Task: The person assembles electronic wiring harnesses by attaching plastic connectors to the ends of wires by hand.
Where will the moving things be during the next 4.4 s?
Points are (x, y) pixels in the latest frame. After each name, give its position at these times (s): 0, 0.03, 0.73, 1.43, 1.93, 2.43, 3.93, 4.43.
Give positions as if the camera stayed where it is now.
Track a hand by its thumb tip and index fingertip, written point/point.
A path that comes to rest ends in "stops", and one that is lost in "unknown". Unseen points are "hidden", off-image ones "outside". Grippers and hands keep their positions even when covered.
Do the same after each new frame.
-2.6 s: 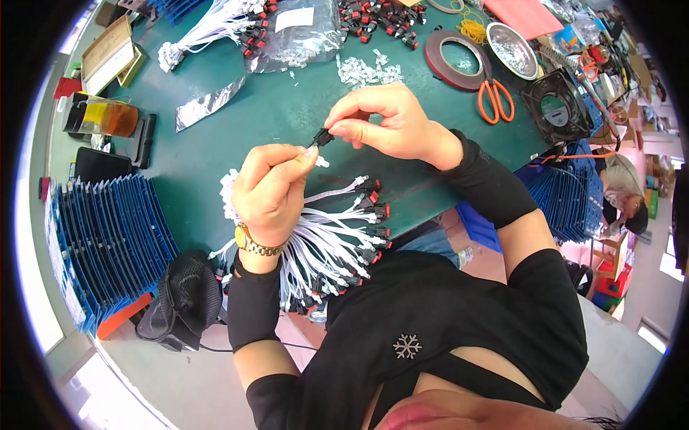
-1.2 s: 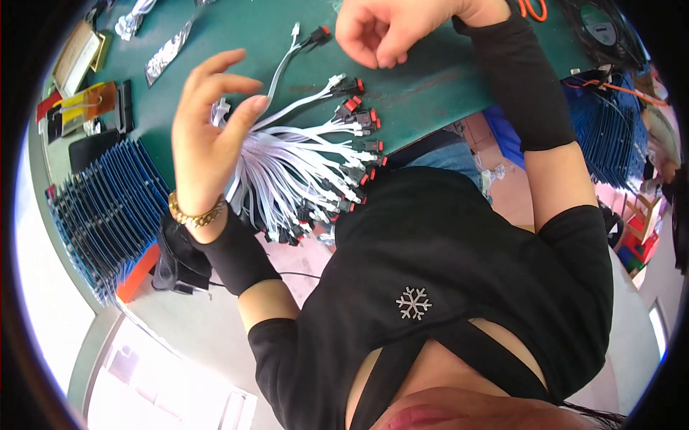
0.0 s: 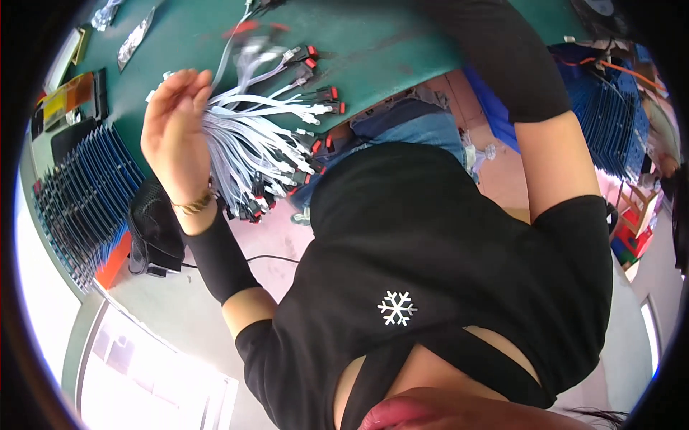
smaller bundle of white wires with red-black switches: (245, 140) (245, 132) (234, 122) (217, 131) (218, 131) (234, 130) (247, 174) (321, 224)
left hand: (182, 109)/(180, 79) (185, 107)/(179, 71) (193, 164)/(226, 136) (302, 188)/(289, 148) (181, 202)/(191, 159) (178, 193)/(187, 162) (198, 200)/(147, 179) (308, 276)/(283, 241)
right hand: outside outside outside (285, 123)/(266, 122) (216, 21)/(219, 67) outside/(220, 76) (295, 128)/(223, 85) (339, 245)/(306, 237)

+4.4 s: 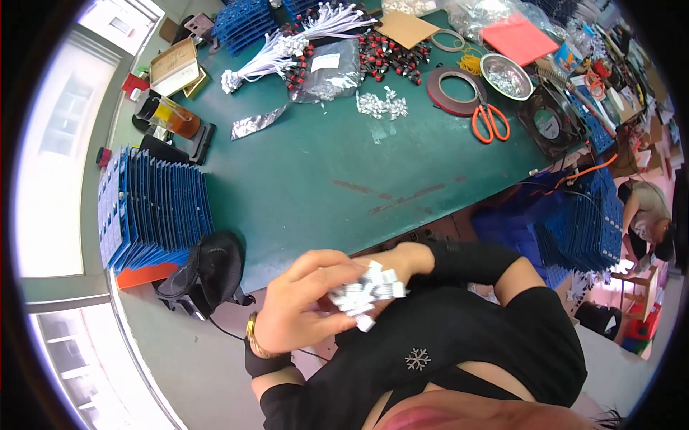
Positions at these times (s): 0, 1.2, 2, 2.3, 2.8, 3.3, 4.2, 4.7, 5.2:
smaller bundle of white wires with red-black switches: (366, 292) (528, 216) (478, 196) (503, 217) (530, 209) (508, 149) (228, 149) (231, 142) (231, 142)
larger bundle of white wires with red-black switches: (328, 24) outside (262, 23) (277, 124) (322, 94) (285, 174) (285, 175) (312, 166) (298, 154)
left hand: (355, 317)/(357, 274) outside (189, 37)/(199, 14) (215, 157)/(205, 140) (255, 122)/(246, 93) (327, 212)/(333, 202) (350, 187)/(357, 178) (379, 185)/(387, 183) (335, 153)/(339, 156)
right hand: (368, 322)/(344, 311) (562, 231)/(514, 168) (458, 218)/(430, 207) (481, 221)/(476, 199) (524, 210)/(542, 168) (514, 154)/(519, 101) (249, 159)/(219, 169) (387, 97)/(385, 91) (393, 98)/(394, 95)

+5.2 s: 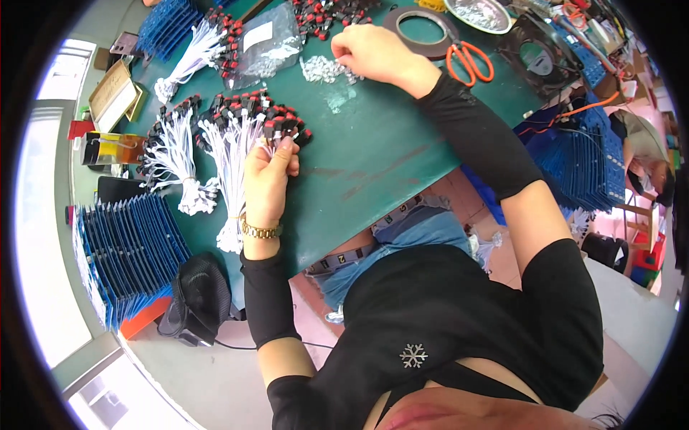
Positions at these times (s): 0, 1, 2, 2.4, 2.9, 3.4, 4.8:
left hand: (288, 139)/(294, 141) (287, 146)/(289, 145) (288, 154)/(286, 149) (281, 152)/(280, 149) (287, 153)/(285, 150) (288, 155)/(289, 151) (300, 154)/(301, 150)
right hand: (344, 57)/(344, 54) (299, 137)/(290, 136) (292, 135)/(290, 135) (289, 137)/(289, 132) (291, 138)/(289, 133) (292, 140)/(290, 136) (298, 144)/(297, 139)

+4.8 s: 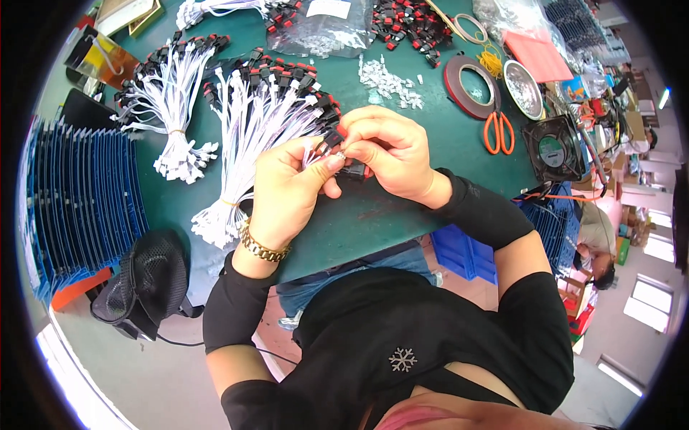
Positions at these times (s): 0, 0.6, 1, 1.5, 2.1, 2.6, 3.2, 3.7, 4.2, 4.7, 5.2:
small clear LED: (343, 153) (344, 144) (352, 133) (347, 141) (347, 147) (345, 146) (342, 153) (342, 147) (371, 127) (449, 140) (449, 140)
left hand: (340, 159)/(342, 155) (342, 153)/(342, 144) (341, 146)/(341, 137) (336, 148)/(336, 134) (340, 157)/(342, 144) (339, 157)/(339, 144) (337, 160)/(337, 147) (342, 155)/(339, 148) (328, 149)/(328, 139) (334, 157)/(330, 149) (333, 156)/(331, 151)
right hand: (345, 149)/(346, 143) (350, 137)/(348, 135) (358, 130)/(356, 130) (356, 138)/(354, 133) (352, 143)/(353, 136) (351, 144)/(351, 139) (346, 149)/(345, 144) (348, 139)/(348, 134) (375, 122)/(371, 124) (445, 112)/(451, 115) (416, 76)/(415, 69)

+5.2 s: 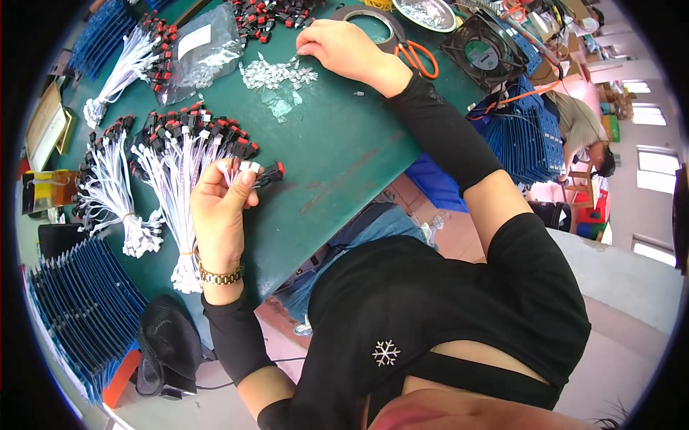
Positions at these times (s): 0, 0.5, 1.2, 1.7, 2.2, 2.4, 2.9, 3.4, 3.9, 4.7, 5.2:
small clear LED: (299, 54) (238, 143) (232, 162) (230, 160) (234, 166) (236, 166) (243, 169) (248, 176) (250, 183) (248, 178) (240, 177)
left hand: (250, 170)/(247, 165) (246, 170)/(239, 161) (243, 170)/(240, 159) (244, 171)/(243, 159) (249, 174)/(251, 166) (251, 173)/(252, 170) (256, 177)/(259, 173) (263, 183)/(266, 179) (264, 186)/(269, 185) (260, 182)/(265, 177) (252, 183)/(253, 175)
right hand: (305, 52)/(301, 45) (250, 134)/(238, 131) (250, 157)/(243, 151) (248, 156)/(244, 149) (252, 161)/(250, 153) (254, 162)/(251, 153) (259, 164)/(253, 157) (266, 175)/(260, 162) (269, 178)/(261, 168) (266, 174)/(258, 169) (262, 173)/(251, 168)

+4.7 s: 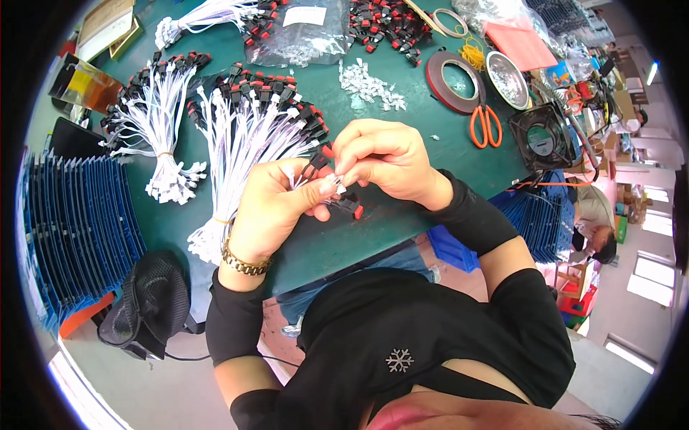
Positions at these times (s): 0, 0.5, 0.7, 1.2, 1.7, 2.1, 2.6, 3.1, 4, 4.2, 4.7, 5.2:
small clear LED: (340, 178) (333, 177) (335, 176) (333, 179) (331, 182) (328, 179) (328, 172) hidden hidden hidden hidden hidden
small clear LED: hidden hidden hidden hidden hidden hidden hidden (394, 99) (324, 149) (327, 160) (330, 165) (332, 171)
left hand: (332, 183)/(335, 180) (325, 181)/(326, 173) (324, 184)/(326, 176) (323, 189)/(325, 181) (325, 189)/(327, 187) (326, 183)/(327, 177) (324, 179)/(322, 174) (316, 173)/(321, 167) (314, 165)/(310, 161) (314, 163)/(310, 160) (318, 166)/(315, 156) (324, 175)/(322, 169)
right hand: (343, 178)/(339, 171) (341, 177)/(338, 168) (343, 178)/(340, 167) (342, 176)/(343, 169) (337, 179)/(336, 171) (334, 174)/(331, 174) (337, 172)/(332, 165) (399, 101)/(397, 91) (338, 149)/(328, 139) (336, 159)/(328, 153) (339, 166)/(334, 156) (338, 171)/(338, 163)

